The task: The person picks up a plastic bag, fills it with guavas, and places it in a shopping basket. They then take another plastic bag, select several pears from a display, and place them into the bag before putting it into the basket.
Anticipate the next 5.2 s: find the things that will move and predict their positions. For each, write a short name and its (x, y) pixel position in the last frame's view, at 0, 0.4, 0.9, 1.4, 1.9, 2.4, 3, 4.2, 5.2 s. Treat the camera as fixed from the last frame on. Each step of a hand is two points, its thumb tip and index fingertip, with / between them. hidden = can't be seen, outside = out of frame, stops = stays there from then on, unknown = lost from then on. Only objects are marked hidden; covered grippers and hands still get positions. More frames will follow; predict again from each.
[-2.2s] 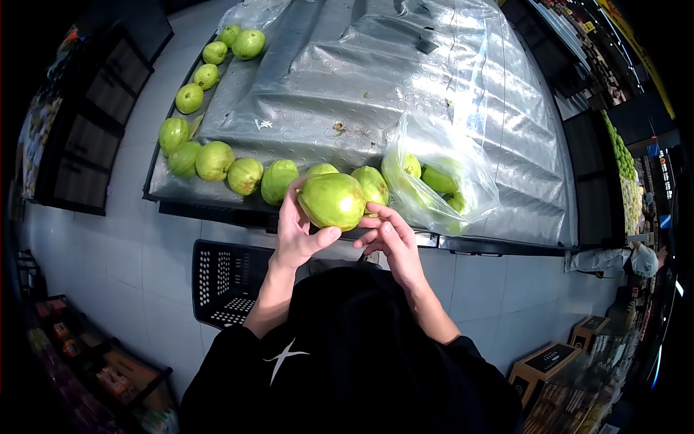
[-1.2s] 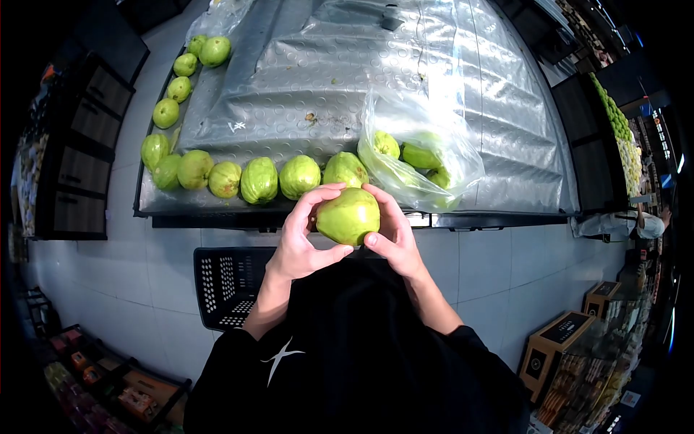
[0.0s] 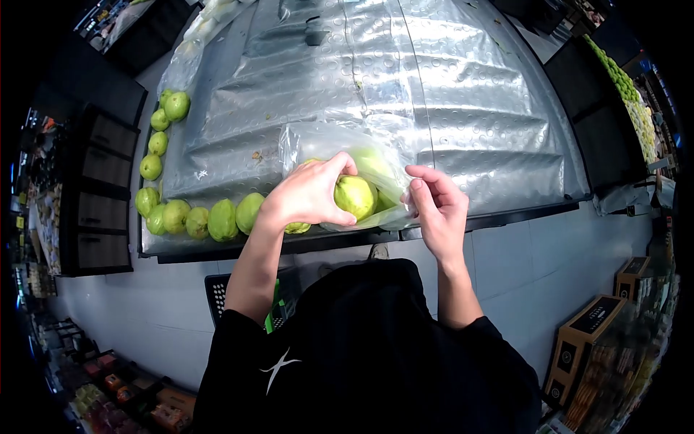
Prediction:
green guava: (354, 196) (362, 190) (354, 215) (342, 225) (314, 224) (360, 374) hidden hidden hidden
clear plastic bag of guavas: (363, 179) (359, 172) (353, 181) (350, 198) (332, 205) (375, 289) (367, 358) (234, 328) (264, 315)
black shopping basket with green handle: (241, 301) (241, 301) (241, 301) (241, 301) (241, 301) (241, 301) (241, 301) (267, 302) (267, 304)
left hand: (350, 217)/(349, 169) (338, 205)/(339, 165) (307, 200)/(295, 170) (307, 195)/(298, 166) (280, 190)/(283, 188) (224, 297)/(232, 278) (365, 385)/(367, 380) (265, 360)/(275, 363) (273, 356)/(272, 360)
right hand: (412, 180)/(408, 169) (416, 169)/(410, 151) (392, 210)/(387, 174) (376, 189)/(378, 184) (433, 162)/(434, 154) (564, 265)/(555, 247) (352, 342)/(346, 320) (234, 330)/(233, 332) (280, 325)/(276, 325)

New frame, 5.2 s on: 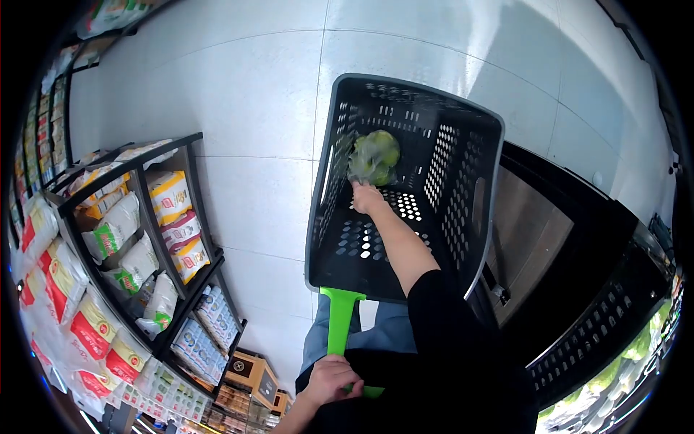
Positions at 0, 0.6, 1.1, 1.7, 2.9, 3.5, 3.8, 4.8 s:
clear plastic bag of guavas: (374, 158) (637, 183) stops
black shopping basket with green handle: (401, 195) (427, 150) (493, 72) (568, 62) (644, 147) (667, 175) (671, 186) (668, 225)
left hand: (361, 379)/(355, 382) (375, 344)/(357, 349) (506, 89)/(460, 120) unknown
right hand: (357, 199)/(354, 180) (434, 344)/(435, 341) (542, 238)/(513, 243) (623, 104)/(596, 115) unknown

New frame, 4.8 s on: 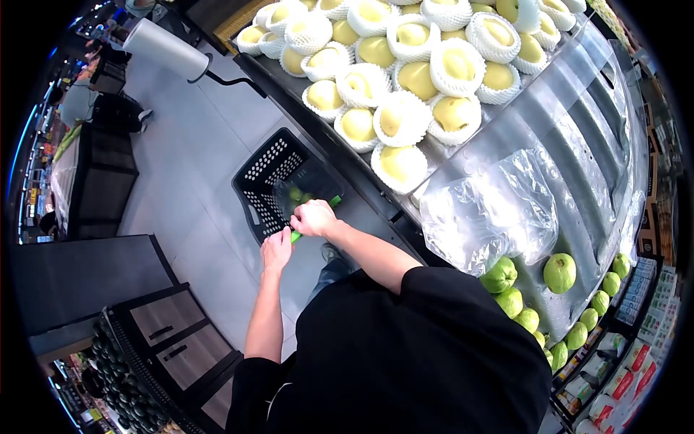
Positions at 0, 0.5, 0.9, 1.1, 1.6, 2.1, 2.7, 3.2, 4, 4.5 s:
black shopping basket with green handle: (284, 184) (262, 166) (256, 165) (254, 161) (279, 158) stops
clear plastic bag: (488, 213) (488, 213) (488, 213) (488, 213) (488, 213) (476, 225) (459, 239) (476, 234) (484, 231) (489, 213)
left hand: (287, 227)/(289, 240) (265, 198)/(268, 215) (283, 185)/(279, 200) (292, 196)/(283, 189) (348, 200)/(360, 184) (488, 320)/(502, 305) (435, 226)/(430, 220) (452, 243)/(473, 232) (461, 228)/(494, 228) (467, 214)/(487, 208)
right hand: (294, 220)/(302, 222) (319, 200)/(322, 193) (350, 218)/(354, 216) (367, 235)/(371, 233) (545, 237)/(580, 237) (472, 286)/(482, 276) (469, 258)/(477, 251) (462, 267)/(487, 246) (480, 259)/(488, 251) (480, 236)/(497, 217)

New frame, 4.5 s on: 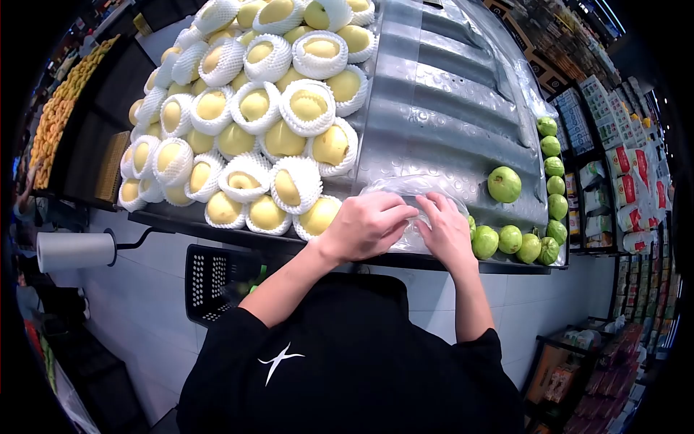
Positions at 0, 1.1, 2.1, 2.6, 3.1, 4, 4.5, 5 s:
clear plastic bag: (414, 208) (431, 212) stops
yellow pear in white foam net: (320, 54) (332, 55) (365, 230) (349, 226) (379, 225) (355, 235) (357, 232) (441, 245)
left hand: (399, 223)/(410, 208) (341, 84)/(320, 28) (340, 232)/(330, 188) (338, 243)/(337, 195) (354, 271)/(343, 194) (342, 240)/(347, 201) (343, 250)/(343, 202) (387, 270)/(388, 227)
right hand: (421, 222)/(422, 198) (412, 245)/(417, 230) (367, 257)/(386, 205) (373, 248)/(388, 208) (380, 262)/(402, 199) (384, 242)/(378, 217) (402, 244)/(405, 206) (445, 273)/(467, 209)

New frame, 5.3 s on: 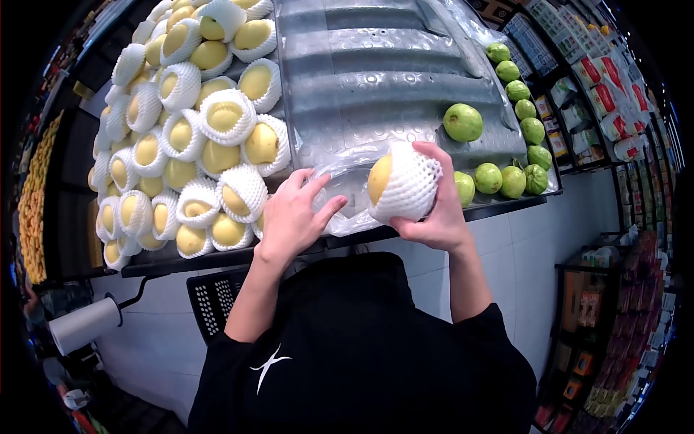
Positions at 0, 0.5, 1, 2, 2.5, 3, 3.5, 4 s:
clear plastic bag: (349, 187) (372, 190) (374, 179) stops
yellow pear in white foam net: (404, 184) (370, 186) (373, 192) (378, 189) stops
yellow pear in white foam net: (228, 116) (228, 116) (228, 116) (242, 192) (285, 226) (277, 226) (278, 234) (293, 229)
left hand: (341, 201)/(326, 177) (326, 214)/(331, 164) (335, 208)/(329, 168) (232, 239)/(215, 157) (256, 232)/(251, 210) (264, 248)/(266, 196) (233, 220)/(271, 195) (271, 236)/(265, 201)
right hand: (393, 222)/(415, 144) (376, 209)/(365, 164) (372, 212)/(368, 162) (315, 216)/(286, 199) (298, 243)/(297, 191) (292, 241)/(305, 193) (311, 251)/(278, 213) (292, 252)/(304, 194)

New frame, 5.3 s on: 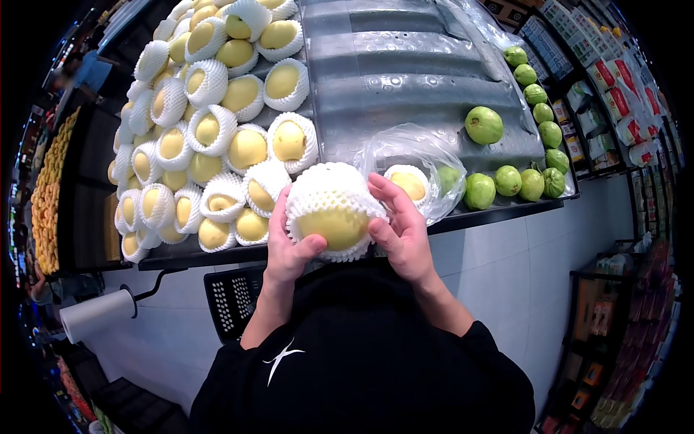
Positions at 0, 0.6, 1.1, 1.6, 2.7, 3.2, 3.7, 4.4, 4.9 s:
clear plastic bag: (412, 171) (412, 171) (407, 179) (401, 173) (388, 175) stops
yellow pear in white foam net: (332, 212) (468, 174) (372, 171) (377, 169) (361, 201) stops
yellow pear in white foam net: (205, 81) (205, 81) (205, 81) (205, 81) (203, 80) (185, 72) (294, 245) (312, 276) (324, 291)
left hand: (320, 237)/(313, 180) (395, 209)/(373, 174) (376, 190)/(357, 153) (357, 200)/(351, 143) (226, 89)/(188, 61) (207, 71)/(176, 61) (321, 282)/(249, 231) (298, 305)/(287, 247) (309, 310)/(317, 259)
right hand: (365, 223)/(373, 174) (482, 200)/(472, 140) (384, 203)/(371, 159) (385, 189)/(374, 150) (388, 204)/(382, 174) (419, 219)/(420, 210) (365, 250)/(316, 225) (310, 304)/(327, 250) (335, 310)/(347, 274)

